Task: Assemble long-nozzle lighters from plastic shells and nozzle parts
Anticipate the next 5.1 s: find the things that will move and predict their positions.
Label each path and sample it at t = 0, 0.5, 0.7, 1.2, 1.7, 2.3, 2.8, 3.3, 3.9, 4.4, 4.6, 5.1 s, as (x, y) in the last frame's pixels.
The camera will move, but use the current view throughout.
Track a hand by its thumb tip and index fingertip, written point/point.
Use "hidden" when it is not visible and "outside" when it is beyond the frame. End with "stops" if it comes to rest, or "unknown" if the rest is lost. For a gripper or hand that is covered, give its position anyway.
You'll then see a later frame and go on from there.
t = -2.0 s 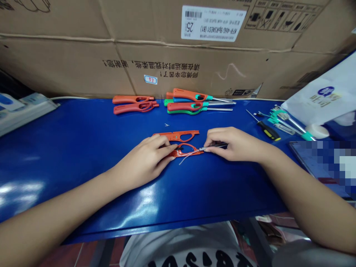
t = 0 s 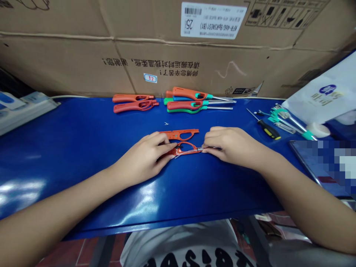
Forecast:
left hand: (174, 154)/(180, 149) (175, 155)/(181, 150) (175, 155)/(180, 151) (175, 156)/(180, 150) (175, 156)/(179, 152) (175, 156)/(180, 151) (175, 156)/(180, 151) (175, 155)/(179, 153) (176, 157)/(181, 153) (176, 158)/(186, 155) (177, 159)/(187, 157) (180, 163)/(191, 163)
right hand: (204, 149)/(208, 153) (208, 151)/(208, 151) (209, 148)/(208, 150) (208, 146)/(208, 148) (206, 146)/(203, 150) (206, 149)/(203, 152) (207, 150)/(205, 155) (204, 152)/(204, 154) (201, 151)/(198, 151) (202, 157)/(198, 157) (196, 155)/(199, 157) (198, 157)/(200, 161)

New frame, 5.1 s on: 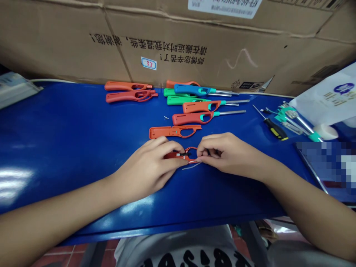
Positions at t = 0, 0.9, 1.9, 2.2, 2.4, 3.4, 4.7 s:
teal plastic trigger: hidden hidden hidden hidden hidden (237, 117) (198, 148)
right hand: (200, 156)/(201, 161) (199, 158)/(201, 160) (199, 159)/(202, 158) (200, 157)/(202, 155) (241, 113)/(238, 111) (234, 108)/(240, 111) (205, 154)/(208, 155)

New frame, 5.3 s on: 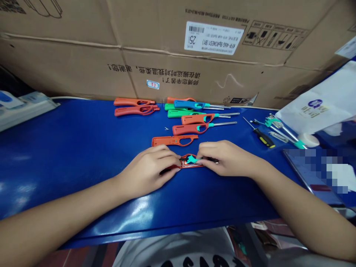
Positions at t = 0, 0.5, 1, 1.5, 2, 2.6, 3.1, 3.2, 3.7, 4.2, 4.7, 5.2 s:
teal plastic trigger: (191, 159) (190, 160) (189, 161) (188, 161) (188, 161) (189, 161) (188, 161) (188, 161) (187, 161) (188, 161) (189, 162) (187, 166)
right hand: (199, 162)/(200, 164) (197, 165)/(197, 168) (198, 164)/(197, 168) (197, 165)/(197, 169) (198, 165)/(196, 171) (196, 165)/(196, 169) (198, 164)/(195, 170) (198, 165)/(195, 170) (198, 165)/(196, 169) (197, 165)/(198, 168) (196, 165)/(196, 166) (194, 169)/(195, 170)

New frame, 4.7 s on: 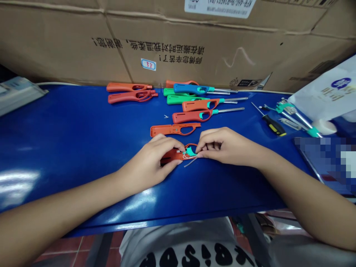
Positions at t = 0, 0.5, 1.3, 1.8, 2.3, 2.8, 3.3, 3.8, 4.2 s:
metal nozzle with teal collar and thin tube: hidden (215, 154) (213, 155) (217, 153) (218, 152) (220, 153) stops
left hand: (180, 159)/(185, 154) (185, 157)/(185, 152) (186, 157)/(181, 154) (180, 159)/(187, 151) (178, 158)/(186, 158) (178, 159)/(189, 158) (178, 159)/(191, 158) (180, 158)/(188, 158) (179, 158)/(186, 158)
right hand: (198, 155)/(198, 156) (196, 160)/(198, 161) (196, 159)/(195, 159) (201, 157)/(198, 154) (205, 155)/(202, 158) (207, 156)/(201, 160) (207, 159)/(200, 162) stops

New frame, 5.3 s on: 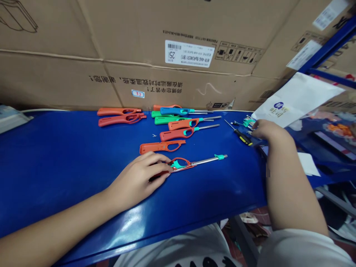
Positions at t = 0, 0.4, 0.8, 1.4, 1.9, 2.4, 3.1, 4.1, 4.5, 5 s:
clear plastic gas tank: (256, 136) (247, 125) (187, 141) (163, 159) (158, 155) (162, 157) (161, 162) stops
left hand: (167, 172)/(175, 172) (167, 172)/(175, 171) (171, 171)/(173, 157) (168, 166)/(170, 157) (165, 162)/(172, 154) (162, 162)/(173, 157) (168, 168)/(170, 166) stops
right hand: (250, 135)/(250, 133) (244, 128)/(244, 126) (188, 148)/(188, 144) (180, 173)/(175, 165) (179, 171)/(177, 173) (178, 162)/(179, 161) (178, 163)/(178, 164) stops

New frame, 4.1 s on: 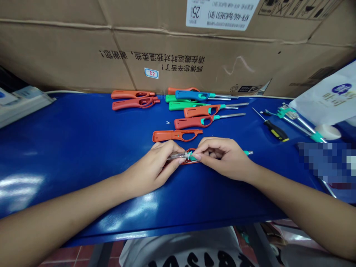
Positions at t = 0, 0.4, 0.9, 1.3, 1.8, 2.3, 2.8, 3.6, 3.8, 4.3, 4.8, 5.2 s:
clear plastic gas tank: (178, 155) (178, 156) (178, 156) (178, 157) (179, 158) (177, 154) (178, 157) (172, 160) (172, 163) (173, 159) stops
left hand: (184, 160)/(183, 159) (183, 161)/(182, 159) (183, 161)/(183, 160) (183, 162)/(183, 160) (183, 163)/(183, 161) (182, 159)/(181, 158) (183, 161)/(183, 160) (179, 163)/(181, 161) (179, 165)/(183, 162) (177, 163)/(181, 161) stops
right hand: (194, 156)/(195, 159) (194, 156)/(193, 159) (193, 157)/(193, 158) (193, 157)/(193, 159) (192, 158)/(193, 160) (192, 155)/(193, 155) (191, 157)/(192, 159) (194, 151)/(192, 150) stops

